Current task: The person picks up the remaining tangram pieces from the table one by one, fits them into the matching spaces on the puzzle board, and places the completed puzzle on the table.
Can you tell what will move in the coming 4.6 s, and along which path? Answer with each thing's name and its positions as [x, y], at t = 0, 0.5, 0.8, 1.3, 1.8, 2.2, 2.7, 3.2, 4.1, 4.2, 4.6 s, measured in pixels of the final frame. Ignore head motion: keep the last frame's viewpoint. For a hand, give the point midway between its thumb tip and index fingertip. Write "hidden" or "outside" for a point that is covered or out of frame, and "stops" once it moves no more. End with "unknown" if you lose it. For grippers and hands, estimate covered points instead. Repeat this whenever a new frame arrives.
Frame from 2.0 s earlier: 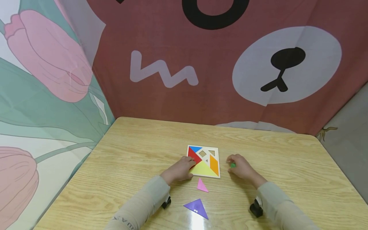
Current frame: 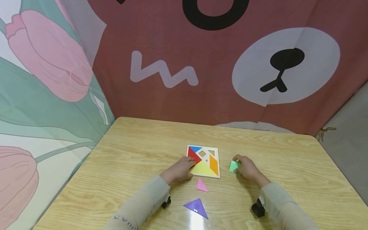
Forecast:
green square tangram piece: [235, 167] [235, 167] [232, 167] [227, 164] [222, 161] [219, 160] [217, 158] [213, 157] [209, 155] stops
right hand: [235, 166] [236, 164] [235, 163] [230, 160] [226, 158] [223, 157] [220, 156] [217, 154] [212, 152] stops

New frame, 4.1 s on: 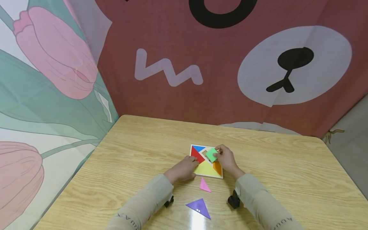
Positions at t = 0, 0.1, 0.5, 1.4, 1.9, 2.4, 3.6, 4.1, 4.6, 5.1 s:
green square tangram piece: [212, 155] [212, 155] [210, 155] [208, 154] stops
right hand: [216, 152] [216, 152] [214, 152] [211, 151] [209, 150] [208, 149] [207, 152] [208, 153] [209, 156] [208, 163]

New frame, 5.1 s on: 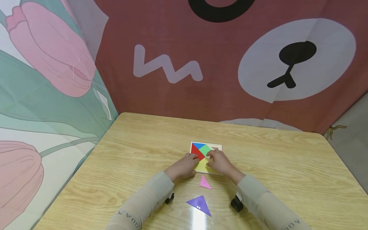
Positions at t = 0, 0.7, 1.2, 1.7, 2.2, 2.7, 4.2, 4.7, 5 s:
small pink triangle tangram piece: [204, 183] [204, 183] [204, 183] [204, 183] [205, 183] [204, 182] [208, 177] [211, 170] [212, 167]
right hand: [209, 161] [207, 172] [206, 177] [205, 181] [205, 181] [206, 179] [210, 174] [213, 167] [215, 164]

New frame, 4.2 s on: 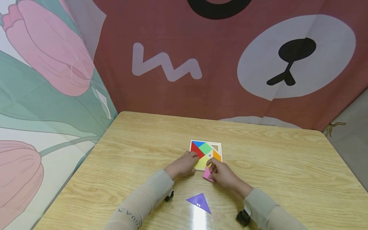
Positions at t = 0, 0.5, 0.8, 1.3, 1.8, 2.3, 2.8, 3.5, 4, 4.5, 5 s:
small pink triangle tangram piece: [208, 175] [211, 168] [211, 165] [213, 160] [213, 157] [212, 155] stops
right hand: [210, 172] [213, 165] [215, 162] [216, 157] [217, 154] [216, 152] [215, 151] stops

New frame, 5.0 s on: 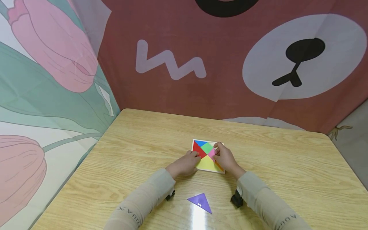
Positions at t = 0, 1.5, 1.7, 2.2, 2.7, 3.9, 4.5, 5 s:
right hand: [215, 152] [215, 154] [216, 156] [215, 162] [212, 171] [206, 194] [206, 199] [204, 203]

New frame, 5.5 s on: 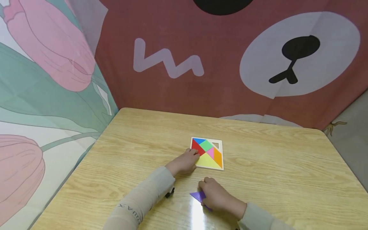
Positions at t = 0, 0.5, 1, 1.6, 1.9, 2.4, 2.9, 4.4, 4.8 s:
purple triangle tangram piece: [202, 199] [203, 199] [207, 194] [211, 180] [214, 175] [217, 163] [218, 159] [220, 145] [220, 144]
right hand: [203, 199] [204, 200] [209, 192] [214, 176] [217, 172] [220, 162] [221, 157] [224, 144] [224, 142]

